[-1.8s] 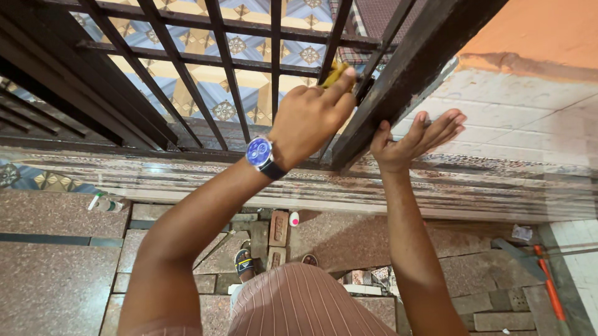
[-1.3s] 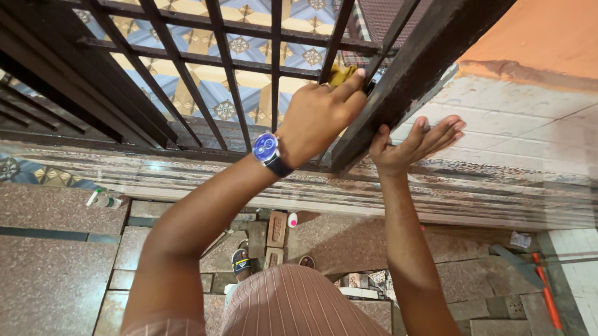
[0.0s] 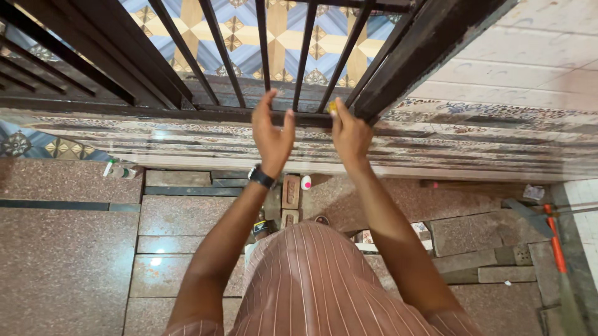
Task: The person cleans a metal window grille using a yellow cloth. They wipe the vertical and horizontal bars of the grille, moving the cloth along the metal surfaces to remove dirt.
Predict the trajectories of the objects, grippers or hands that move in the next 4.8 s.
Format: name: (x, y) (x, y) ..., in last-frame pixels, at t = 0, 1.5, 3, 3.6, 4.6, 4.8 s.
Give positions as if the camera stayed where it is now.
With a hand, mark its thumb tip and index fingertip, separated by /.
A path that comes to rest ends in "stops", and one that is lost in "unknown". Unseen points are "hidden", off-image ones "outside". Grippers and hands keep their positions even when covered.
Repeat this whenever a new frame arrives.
small yellow cloth: (333, 107) (338, 97) (322, 108) (320, 103) (326, 101) (321, 103)
left hand: (290, 111)/(276, 92) (290, 94)/(297, 94) (280, 90)/(287, 91) stops
right hand: (334, 113)/(337, 100) (336, 98)/(339, 91) (327, 105)/(322, 99) (326, 102)/(320, 99) (329, 95)/(324, 95) (326, 99)/(323, 101)

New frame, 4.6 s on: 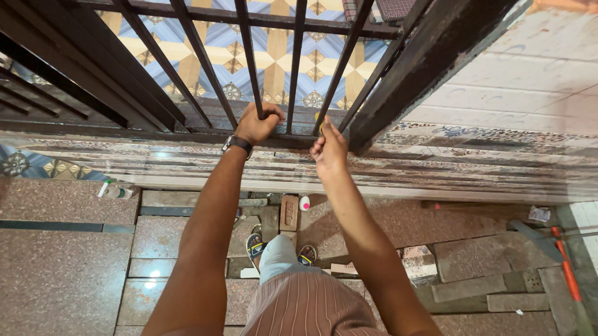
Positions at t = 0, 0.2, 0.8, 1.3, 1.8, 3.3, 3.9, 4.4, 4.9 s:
small yellow cloth: (323, 125) (318, 127) (320, 128) (322, 117) (328, 111) (325, 100) (334, 92) (323, 107) (340, 76)
right hand: (326, 119)/(321, 120) (323, 123)/(320, 125) (322, 129)/(324, 118) (325, 123)/(327, 109) (332, 112)/(328, 101) (334, 97)/(327, 104) (338, 91)/(333, 87) (331, 104)/(324, 105) (343, 76)/(337, 72)

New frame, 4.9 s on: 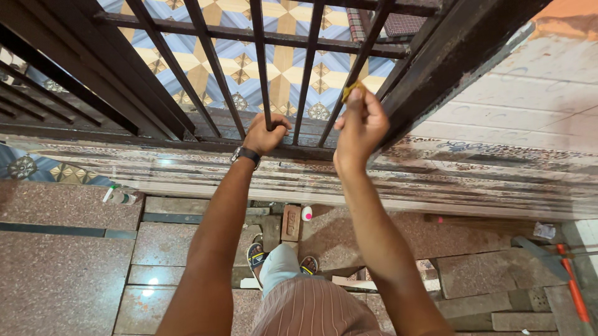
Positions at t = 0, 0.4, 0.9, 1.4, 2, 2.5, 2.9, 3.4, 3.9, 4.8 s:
small yellow cloth: (351, 90) (354, 81) (352, 86) (363, 68) (368, 59) (371, 47) (375, 37) (376, 27) (382, 14) (350, 75)
right hand: (354, 90)/(348, 86) (362, 78)/(355, 75) (357, 83)/(351, 78) (365, 74)/(367, 56) (371, 59)/(369, 42) (379, 42)/(365, 39) (381, 34)/(369, 30) (372, 29)/(386, 15) (381, 24)/(394, 10) (349, 78)/(352, 72)

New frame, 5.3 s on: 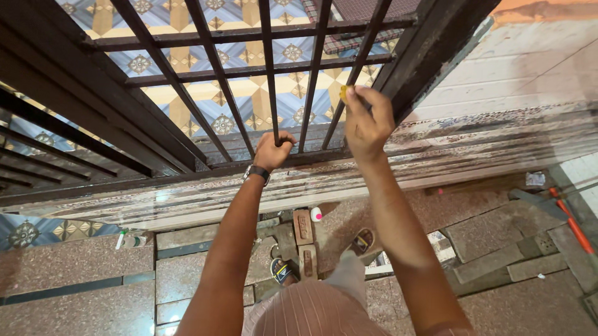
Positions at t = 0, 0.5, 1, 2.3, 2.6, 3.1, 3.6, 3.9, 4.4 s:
small yellow cloth: (345, 93) (347, 93) (354, 81) (345, 103) (334, 124) (335, 116) (336, 117) (333, 126) (334, 122)
right hand: (348, 95)/(349, 88) (348, 93)/(350, 87) (354, 85)/(359, 80) (351, 109)/(352, 98) (337, 125)/(337, 120) (338, 116)/(340, 113) (340, 121)/(342, 118) (335, 128)/(335, 126) (338, 126)/(338, 122)

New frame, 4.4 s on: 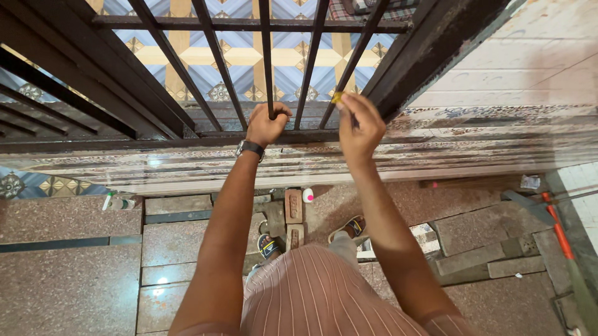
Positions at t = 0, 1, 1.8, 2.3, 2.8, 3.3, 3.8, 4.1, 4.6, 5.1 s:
small yellow cloth: (336, 97) (328, 112) (325, 120) (318, 135) (306, 139) (311, 124) (316, 125) (317, 127) (315, 114) (314, 112)
left hand: (283, 114)/(290, 114) (283, 115)/(290, 114) (285, 115)/(290, 114) (279, 112)/(266, 94) (307, 145)/(307, 139) (312, 130)/(310, 122) (315, 126)/(316, 118) (315, 128)/(316, 120) (313, 119)/(314, 111) (314, 114)/(314, 109)
right hand: (339, 102)/(340, 98) (331, 116)/(330, 112) (327, 121)/(327, 121) (320, 139)/(322, 135) (313, 142)/(313, 139) (352, 115)/(371, 89) (356, 85)/(338, 95) stops

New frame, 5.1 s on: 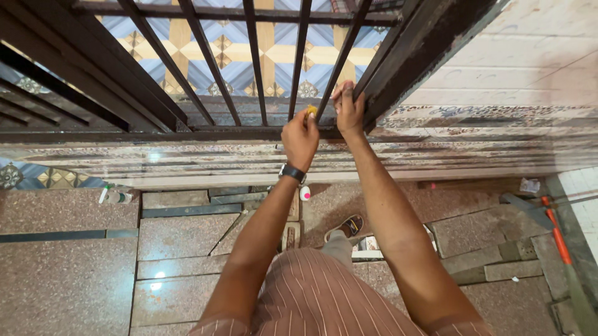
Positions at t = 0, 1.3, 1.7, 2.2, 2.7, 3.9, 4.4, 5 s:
small yellow cloth: (311, 111) (314, 108) (316, 103) (318, 97) (321, 93) (327, 72) (325, 70) (333, 57)
left hand: (311, 113)/(310, 107) (314, 117)/(314, 107) (315, 112)/(315, 100) (317, 108)/(315, 96) (322, 105)/(317, 94) (325, 84)/(322, 70) (325, 80)/(321, 67) (331, 69)/(328, 54)

